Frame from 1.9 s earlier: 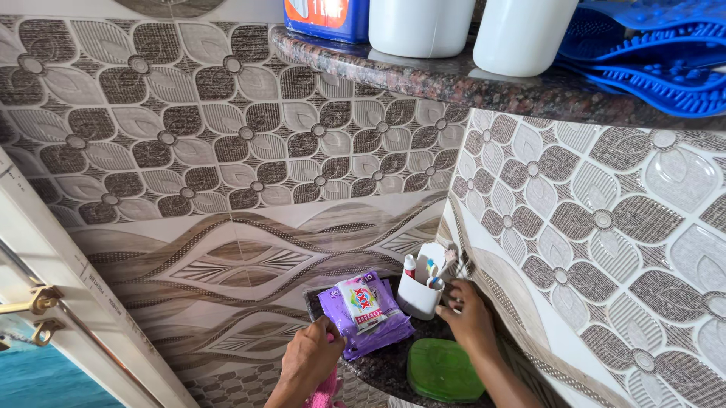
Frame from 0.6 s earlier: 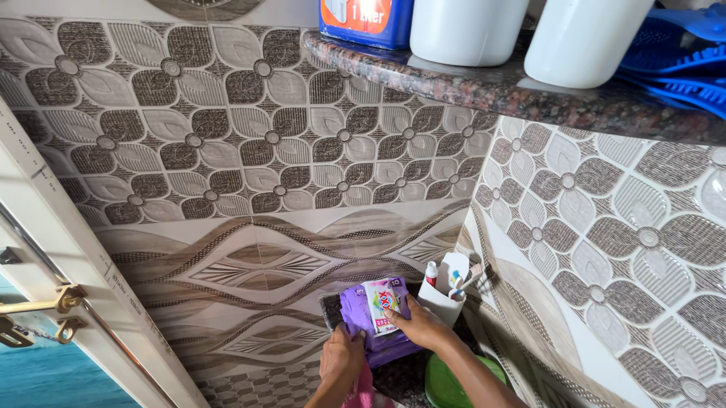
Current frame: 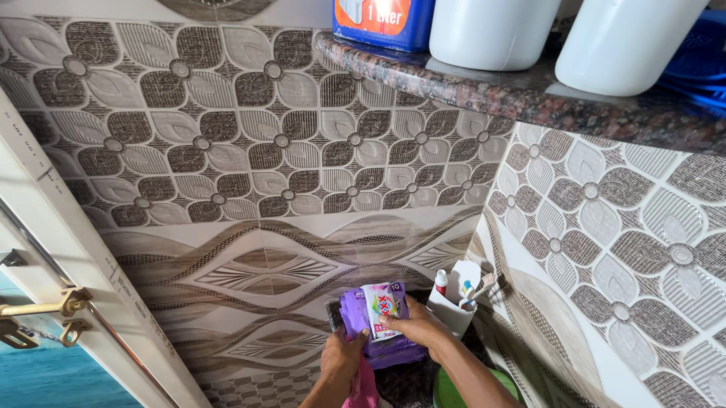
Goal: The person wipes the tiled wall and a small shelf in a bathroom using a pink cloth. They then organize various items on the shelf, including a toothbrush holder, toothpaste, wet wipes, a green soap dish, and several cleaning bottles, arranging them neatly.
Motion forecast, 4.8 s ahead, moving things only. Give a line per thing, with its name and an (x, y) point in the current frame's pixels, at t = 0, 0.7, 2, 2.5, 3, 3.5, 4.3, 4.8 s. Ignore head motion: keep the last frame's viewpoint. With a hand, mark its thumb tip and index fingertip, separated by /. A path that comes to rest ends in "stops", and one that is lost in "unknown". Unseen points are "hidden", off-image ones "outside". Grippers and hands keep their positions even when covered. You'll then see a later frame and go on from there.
pink cloth: (363, 388) (348, 402) outside outside outside (331, 386) (329, 373) (408, 326)
stack of purple wipe packs with a white packet: (381, 322) (372, 317) (377, 360) stops
green soap dish: (471, 390) (471, 390) (443, 382) (449, 388) outside stops
folded blue silicone scrubber: (694, 66) (694, 66) (694, 66) (694, 66) (694, 66) (694, 66) (694, 66) outside
left hand: (367, 332)/(351, 333) (357, 343)/(338, 320) (385, 403)/(370, 368) (372, 404)/(372, 374) (361, 323)/(370, 296) (324, 340)/(354, 315) (639, 274)/outside (561, 202)/(666, 76)
right hand: (381, 321)/(399, 300) (393, 358)/(363, 327) outside/(433, 353) (438, 399)/(435, 350) outside/(385, 350) (353, 399)/(355, 342) outside outside

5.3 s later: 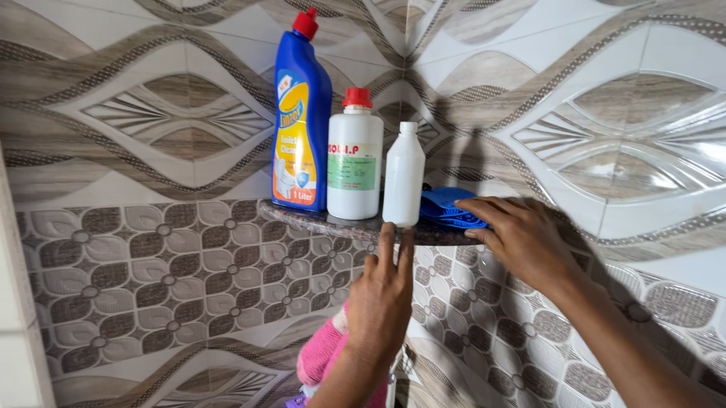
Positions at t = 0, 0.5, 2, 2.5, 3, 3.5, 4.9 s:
pink cloth: (323, 357) (318, 353) (514, 339) (392, 353) (326, 399) (337, 394) (304, 389)
folded blue silicone scrubber: (454, 209) (471, 184) (532, 219) (398, 233) (344, 284) (361, 297) (328, 309)
small white plastic bottle: (404, 176) (404, 176) (404, 176) (404, 176) (404, 176) (401, 176) (467, 185)
left hand: (390, 282)/(403, 226) (392, 284)/(403, 229) (521, 193)/(556, 233) (374, 211)/(396, 221) (324, 268)/(342, 274) (343, 278)/(356, 278) (310, 288)/(325, 286)
right hand: (467, 234)/(461, 205) (495, 184)/(498, 162) (567, 267)/(562, 235) (470, 196)/(463, 178) (439, 206)/(430, 203) (391, 214)/(434, 157) (336, 202)/(394, 136)

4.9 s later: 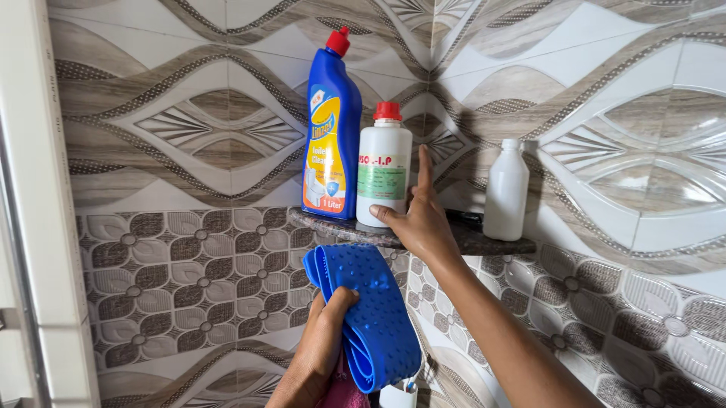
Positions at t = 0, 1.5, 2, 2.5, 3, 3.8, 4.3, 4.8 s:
pink cloth: (344, 392) (325, 400) (280, 363) (275, 387) (288, 400) (276, 359) (270, 318) (300, 319)
folded blue silicone scrubber: (368, 314) (348, 324) (307, 311) (301, 277) (316, 295) (287, 229) (317, 176) (327, 194)
white Lysol bottle with red cap: (383, 169) (448, 175) stops
blue toilet cleaner bottle: (331, 130) (331, 130) (335, 136) (369, 136) stops
left hand: (349, 293)/(362, 291) (333, 298)/(345, 300) (289, 293)/(303, 293) (281, 262)/(296, 270) (298, 278)/(313, 282) (263, 212)/(291, 216) (262, 179)/(277, 178) (314, 215)/(305, 198)
right hand: (372, 210)/(429, 146) (388, 209)/(398, 168) (337, 195)/(373, 152) (368, 194)/(405, 153) (361, 212)/(336, 189) (308, 188)/(313, 168) (314, 170)/(352, 131) (327, 182)/(371, 154)

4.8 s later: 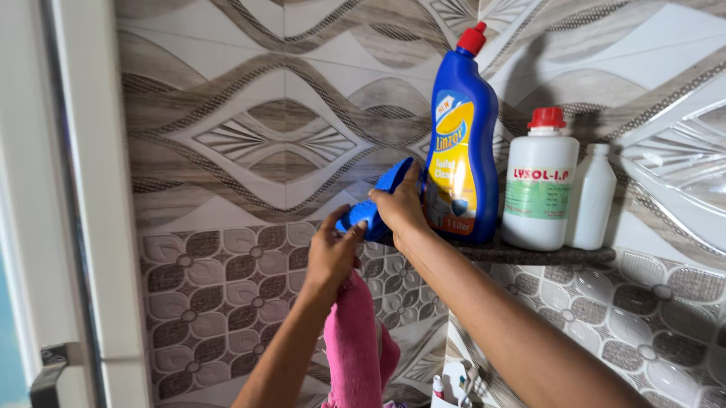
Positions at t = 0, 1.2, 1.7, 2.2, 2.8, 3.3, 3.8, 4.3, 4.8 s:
pink cloth: (356, 340) (336, 379) outside (335, 388) (339, 365) (341, 363) (328, 356) (344, 347) (334, 333)
left hand: (367, 227)/(351, 209) (338, 238)/(333, 215) (300, 305)/(308, 276) (334, 247)/(334, 197) (355, 225)/(346, 190) (353, 233)/(345, 203) (351, 226)/(344, 196) (349, 220)/(340, 196) (342, 224)/(338, 196)
right hand: (372, 191)/(416, 161) (333, 234)/(344, 200) (374, 221)/(355, 191) (371, 223)/(364, 189) (370, 219)/(367, 195) (378, 224)/(365, 210) (366, 226)/(359, 197) (371, 201)/(366, 196) (371, 205)/(365, 193)

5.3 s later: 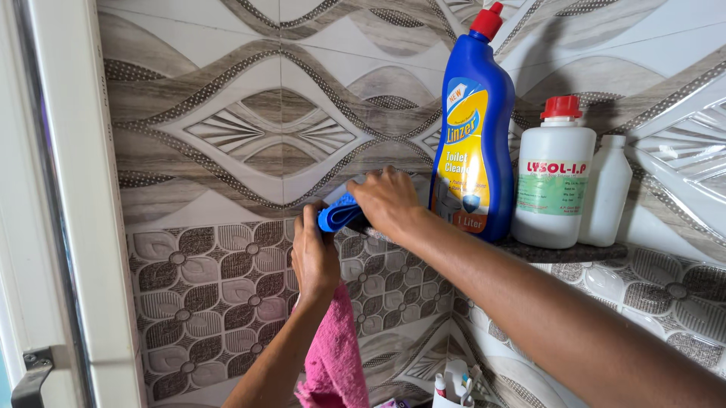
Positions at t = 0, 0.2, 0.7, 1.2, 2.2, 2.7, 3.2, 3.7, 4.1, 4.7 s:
pink cloth: (334, 351) (341, 346) (323, 331) (305, 348) outside (354, 385) (354, 406) (331, 394) (332, 380) (308, 386)
folded blue silicone scrubber: (349, 210) (348, 187) (377, 191) (375, 215) (386, 213) (386, 213) (386, 213) (376, 204) stops
left hand: (329, 230)/(323, 206) (337, 217)/(325, 188) (344, 211)/(348, 187) (339, 226)/(357, 197) (331, 299)/(332, 267) (366, 254)/(358, 216) (365, 287)/(341, 238) (333, 278)/(313, 236) (335, 264)/(319, 227) (312, 274)/(298, 239)
right hand: (365, 199)/(357, 190) (363, 169)/(355, 158) (382, 178)/(380, 171) (392, 202)/(391, 205) (407, 271)/(408, 240) (450, 277)/(458, 246) (449, 272)/(453, 243) (367, 236)/(377, 200) (357, 232)/(367, 189) (397, 215)/(383, 188)

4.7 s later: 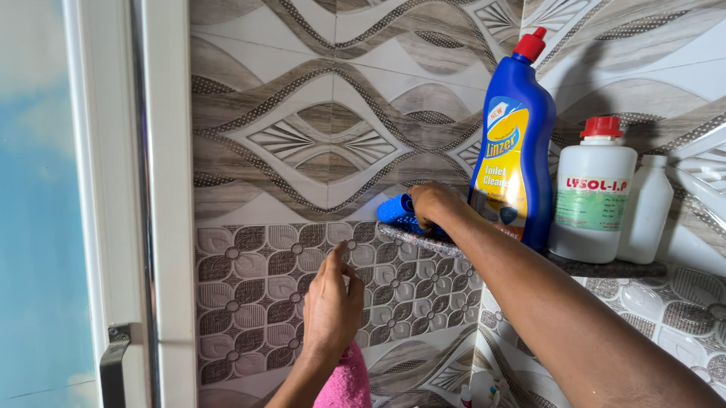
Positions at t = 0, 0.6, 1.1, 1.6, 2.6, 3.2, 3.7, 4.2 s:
pink cloth: (347, 383) (375, 366) (382, 369) (386, 317) (381, 323) (359, 315) (372, 356) (393, 407)
folded blue silicone scrubber: (403, 212) (432, 187) (434, 192) (418, 151) (422, 197) (401, 157) (380, 190) (374, 248)
left hand: (351, 276)/(339, 243) (382, 271)/(376, 242) (391, 260)/(385, 231) (395, 192)/(388, 176) (419, 221)/(411, 194) (361, 170)/(341, 143) (350, 232)/(371, 239) (372, 280)/(369, 279)
right hand: (427, 225)/(413, 198) (423, 194)/(424, 186) (416, 197)/(418, 192) (437, 139)/(421, 132) (434, 195)/(432, 188) (428, 154)/(413, 130) (381, 197)/(375, 186) (375, 264)/(406, 228)

